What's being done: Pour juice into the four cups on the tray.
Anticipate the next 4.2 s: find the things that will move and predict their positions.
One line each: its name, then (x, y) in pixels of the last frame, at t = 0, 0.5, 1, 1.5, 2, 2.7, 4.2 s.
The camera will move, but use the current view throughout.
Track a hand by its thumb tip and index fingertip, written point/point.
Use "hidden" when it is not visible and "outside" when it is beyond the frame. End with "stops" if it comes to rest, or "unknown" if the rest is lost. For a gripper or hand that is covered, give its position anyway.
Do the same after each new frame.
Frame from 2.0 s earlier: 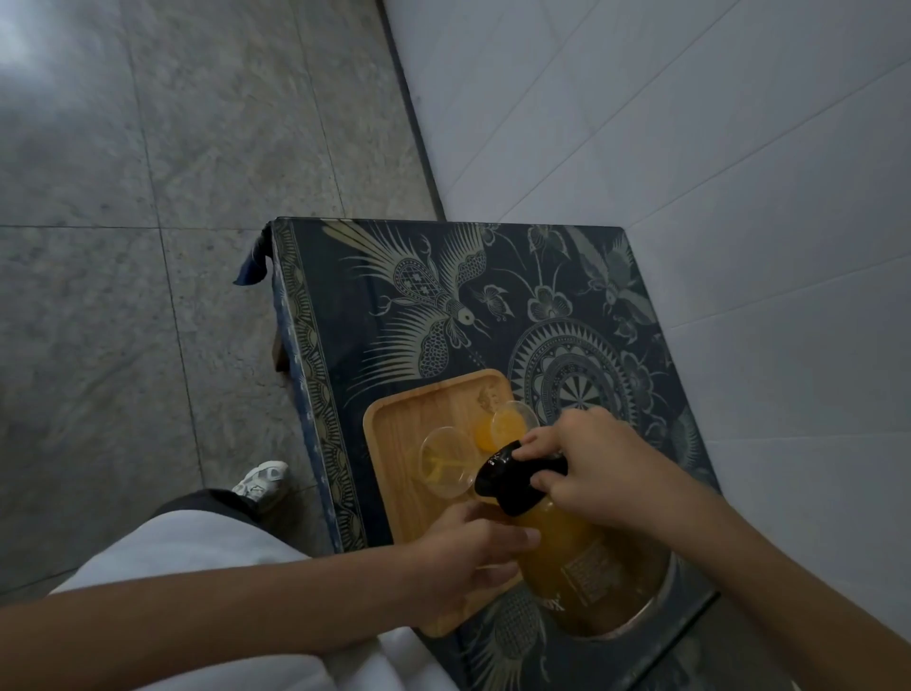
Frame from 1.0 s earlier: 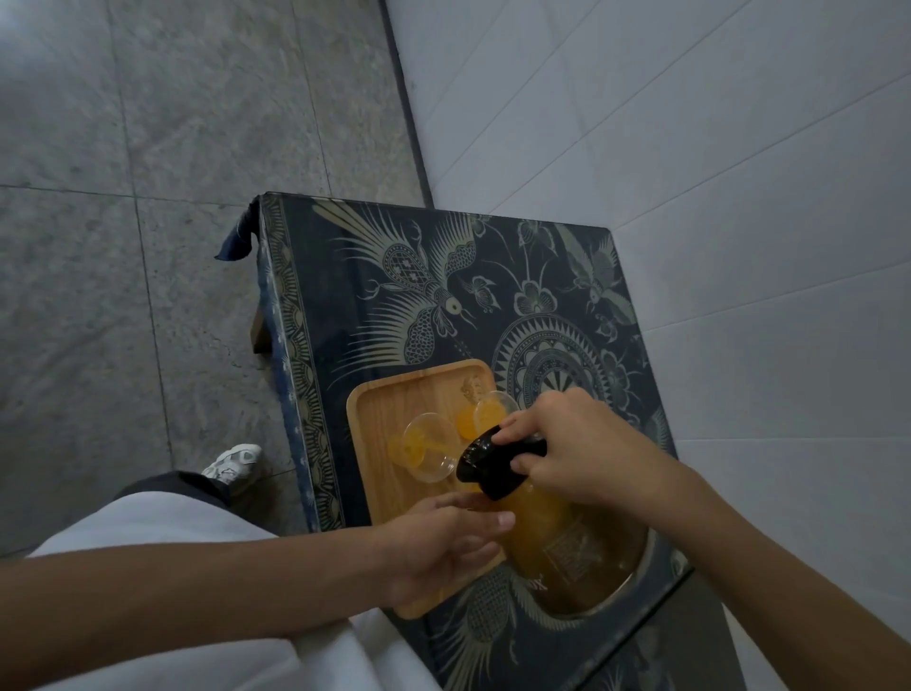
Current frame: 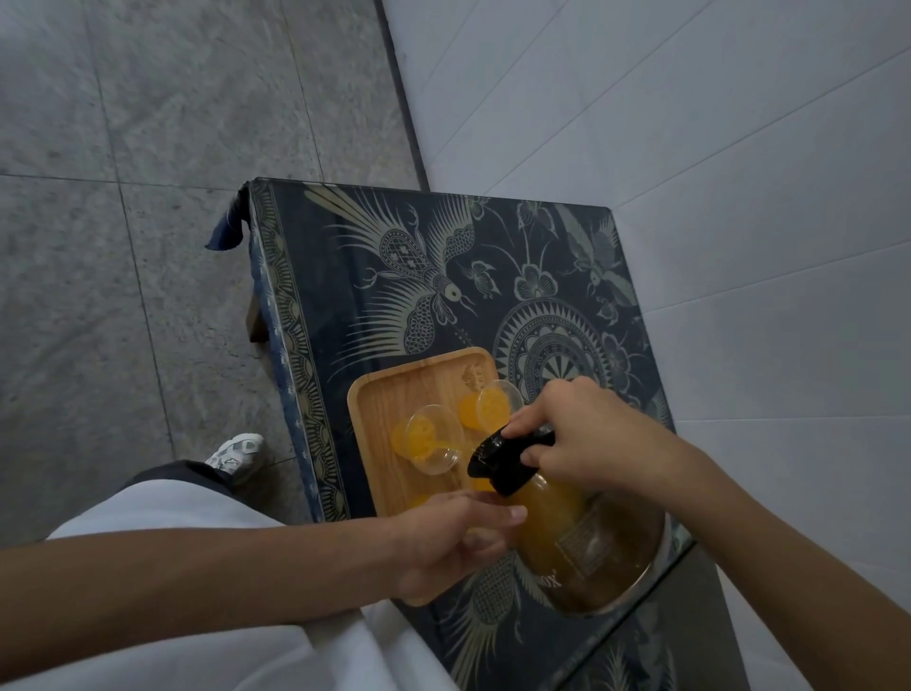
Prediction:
glass juice pitcher with black lid: (572, 521) (569, 520) (568, 518) (560, 526) (551, 526) (537, 555) (528, 661)
left hand: (530, 522)/(530, 506) (525, 511)/(526, 494) (522, 513)/(526, 495) (516, 522)/(519, 500) (515, 518)/(509, 502) (559, 557)/(551, 504) outside/(580, 671)
right hand: (526, 448)/(495, 429) (523, 442)/(491, 426) (520, 441)/(489, 423) (515, 448)/(490, 430) (518, 448)/(490, 417) (618, 551)/(637, 501) outside

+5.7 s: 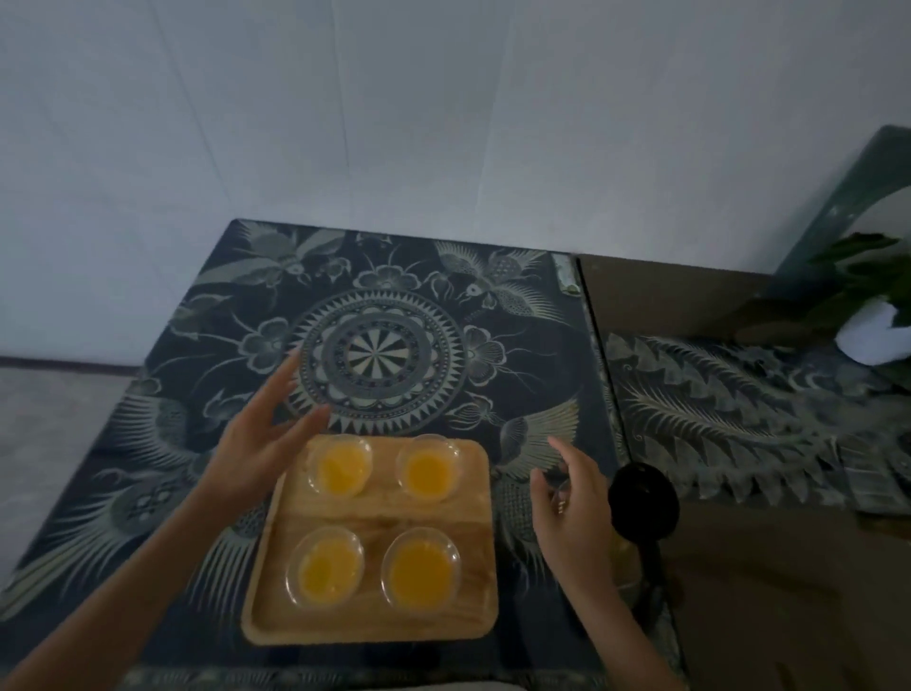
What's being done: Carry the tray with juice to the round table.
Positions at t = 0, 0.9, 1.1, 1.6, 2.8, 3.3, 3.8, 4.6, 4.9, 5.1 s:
wooden tray with four cups: (376, 534) (376, 536) (378, 534) (378, 535) (343, 597) outside outside outside hidden hidden
left hand: (327, 413)/(303, 343) (281, 540)/(269, 507) (277, 535)/(270, 507) (269, 535)/(275, 504) outside/(181, 657) outside outside unknown
right hand: (538, 471)/(550, 441) (475, 509)/(468, 514) (479, 509)/(472, 508) (481, 507)/(480, 505) (437, 487)/(441, 478) (357, 557)/(356, 543) outside outside unknown

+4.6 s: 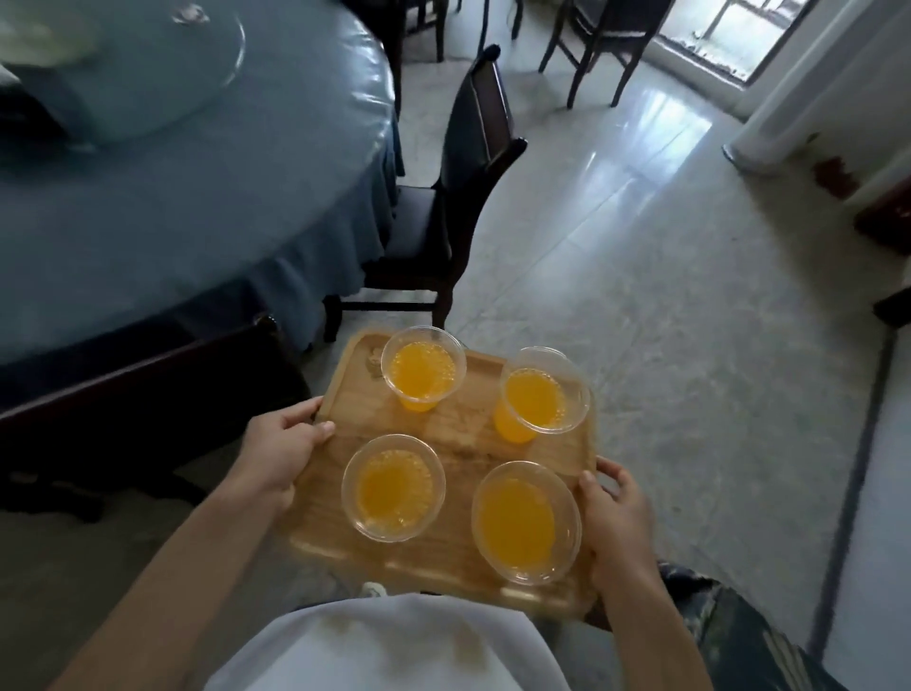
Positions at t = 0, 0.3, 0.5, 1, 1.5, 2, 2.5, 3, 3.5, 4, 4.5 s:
wooden tray with four cups: (451, 464) (433, 389) (439, 337) (413, 245) (328, 200) (267, 180) stops
left hand: (333, 427)/(325, 400) (323, 376)/(310, 357) (330, 340)/(312, 324) (319, 260)/(300, 254) (243, 222)/(225, 222) (195, 210)/(181, 215) (191, 210)/(182, 214) (196, 210)/(186, 218) (199, 212)/(186, 218) (203, 211)/(189, 213) (206, 210)/(193, 214)
right hand: (587, 465)/(591, 455) (554, 369)/(557, 361) (542, 307)/(543, 301) (497, 203)/(496, 197) (399, 155)/(398, 151) (324, 133)/(322, 133) (307, 135)/(306, 135) stops

